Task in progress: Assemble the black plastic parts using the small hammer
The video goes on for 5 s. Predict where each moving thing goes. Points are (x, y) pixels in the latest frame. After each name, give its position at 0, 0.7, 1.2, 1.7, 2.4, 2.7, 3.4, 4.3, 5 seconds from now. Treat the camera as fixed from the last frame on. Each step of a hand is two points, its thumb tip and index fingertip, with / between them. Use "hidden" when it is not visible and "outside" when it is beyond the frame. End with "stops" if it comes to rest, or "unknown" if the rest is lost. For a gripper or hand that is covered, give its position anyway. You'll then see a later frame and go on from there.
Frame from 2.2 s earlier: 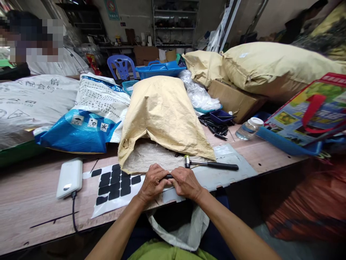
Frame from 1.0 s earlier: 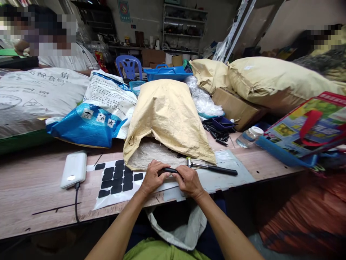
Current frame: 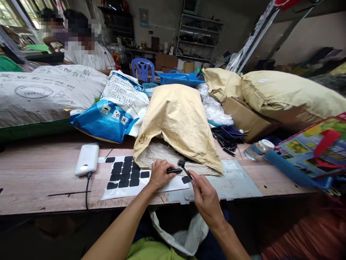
small hammer with black handle: (197, 185) (205, 182) (215, 182) (215, 182) stops
black plastic part: hidden hidden hidden hidden (185, 157) (181, 158) (174, 168) (177, 171) (174, 169)
left hand: (175, 174)/(175, 170) (174, 174)/(174, 170) (173, 173)/(173, 169) (173, 226)/(174, 225) (187, 159)/(185, 159) (184, 161)/(181, 162) (175, 168)/(175, 167) (174, 171)/(175, 171) (176, 171)/(176, 169)
right hand: (193, 181)/(188, 170) (201, 178)/(197, 168) (208, 178)/(204, 172) (204, 177)/(206, 173) (205, 178)/(207, 173) (205, 177)/(207, 174) (206, 177)/(206, 173) (178, 175)/(181, 173) (192, 172)/(194, 166)

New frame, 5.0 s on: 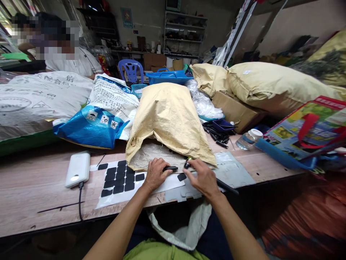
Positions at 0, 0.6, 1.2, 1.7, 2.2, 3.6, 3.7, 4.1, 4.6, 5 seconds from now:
small hammer with black handle: (211, 178) (211, 177) (209, 176) (189, 182) (193, 183) (219, 174) stops
black plastic part: hidden hidden hidden hidden hidden hidden hidden hidden (164, 151) (164, 167)
left hand: (171, 170)/(171, 168) (169, 170)/(172, 167) (170, 170)/(169, 167) (171, 170)/(171, 167) (171, 170)/(171, 167) (170, 225)/(170, 220) (171, 231)/(171, 228) (171, 157)/(171, 157) (169, 153)/(165, 155) (167, 168)/(165, 165)
right hand: (187, 169)/(188, 163) (173, 165)/(174, 175) (201, 172)/(203, 172) (185, 178)/(178, 167) (190, 179)/(183, 169) (208, 170)/(205, 165) stops

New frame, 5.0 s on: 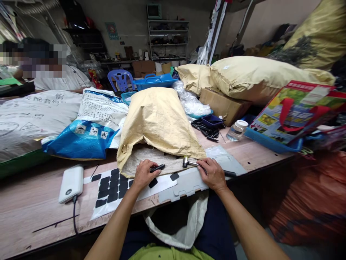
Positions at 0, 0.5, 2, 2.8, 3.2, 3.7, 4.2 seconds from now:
small hammer with black handle: (209, 168) (209, 168) (182, 178) (194, 173) stops
right hand: (200, 166)/(197, 162) (200, 166)/(197, 162) (172, 173)/(165, 165) (184, 168)/(179, 164) (167, 172)/(166, 164) (161, 171)/(163, 169) (160, 174)/(164, 172)

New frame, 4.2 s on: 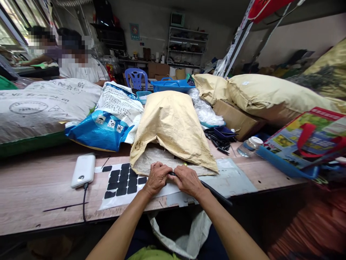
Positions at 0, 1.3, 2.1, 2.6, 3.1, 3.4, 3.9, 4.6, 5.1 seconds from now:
small hammer with black handle: (205, 185) (205, 185) (205, 185) (205, 185) (204, 185) (204, 184) (193, 194) (189, 195) (206, 192)
black plastic part: hidden hidden hidden hidden hidden (167, 173) (169, 180) stops
left hand: (168, 175)/(173, 172) (169, 176)/(174, 174) (170, 175)/(171, 169) (169, 168)/(169, 166) (172, 156)/(172, 156) (167, 174)/(168, 171) (172, 184)/(171, 179) (171, 182)/(169, 179) (171, 181)/(170, 178)
right hand: (170, 177)/(174, 175) (171, 178)/(174, 178) (186, 218)/(188, 220) (177, 221)/(177, 220) (202, 185)/(202, 180) (202, 183)/(201, 180) (194, 194)/(191, 184) (189, 199)/(184, 184) (204, 190)/(200, 181)

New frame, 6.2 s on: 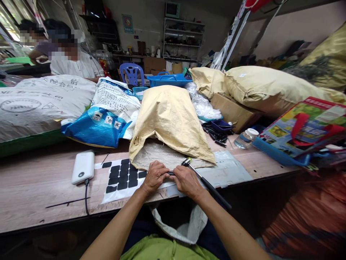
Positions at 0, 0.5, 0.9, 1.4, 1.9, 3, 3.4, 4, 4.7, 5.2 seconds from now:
left hand: (169, 174)/(171, 174) (168, 173)/(171, 173) (168, 172)/(170, 175) (168, 172)/(170, 170) (170, 174)/(170, 172) (166, 175)/(168, 173) (168, 178)/(169, 174) (165, 181)/(171, 174) (164, 154)/(166, 152) (168, 147)/(165, 145)
right hand: (172, 176)/(174, 177) (171, 176)/(176, 177) (171, 174)/(174, 177) (172, 177)/(174, 175) (173, 178)/(176, 178) (172, 179)/(174, 176) (172, 177)/(174, 177) (180, 211)/(180, 209) (197, 189)/(196, 191) (201, 176)/(200, 170)

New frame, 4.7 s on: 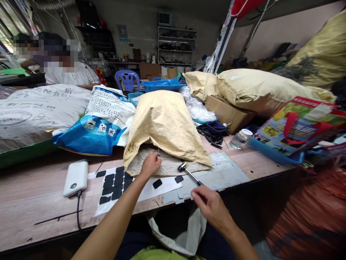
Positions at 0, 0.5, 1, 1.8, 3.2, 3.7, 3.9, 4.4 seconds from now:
small hammer with black handle: (201, 186) (201, 183) (201, 184) (181, 189) (198, 187) stops
black plastic part: hidden hidden (166, 173) (165, 173) (166, 175) (165, 173) (164, 174) (158, 172)
left hand: (159, 160)/(161, 157) (163, 152)/(161, 151) (166, 176)/(165, 172) (167, 177)/(166, 173) (167, 178)/(166, 172) (166, 176)/(166, 171) (166, 176)/(166, 171) (164, 171)/(164, 172)
right hand: (193, 195)/(191, 197) (197, 181)/(196, 174) (197, 181)/(197, 176) (180, 187)/(174, 176) (197, 185)/(191, 173) (190, 181)/(187, 171) (175, 179)/(171, 169) (165, 178)/(162, 173)

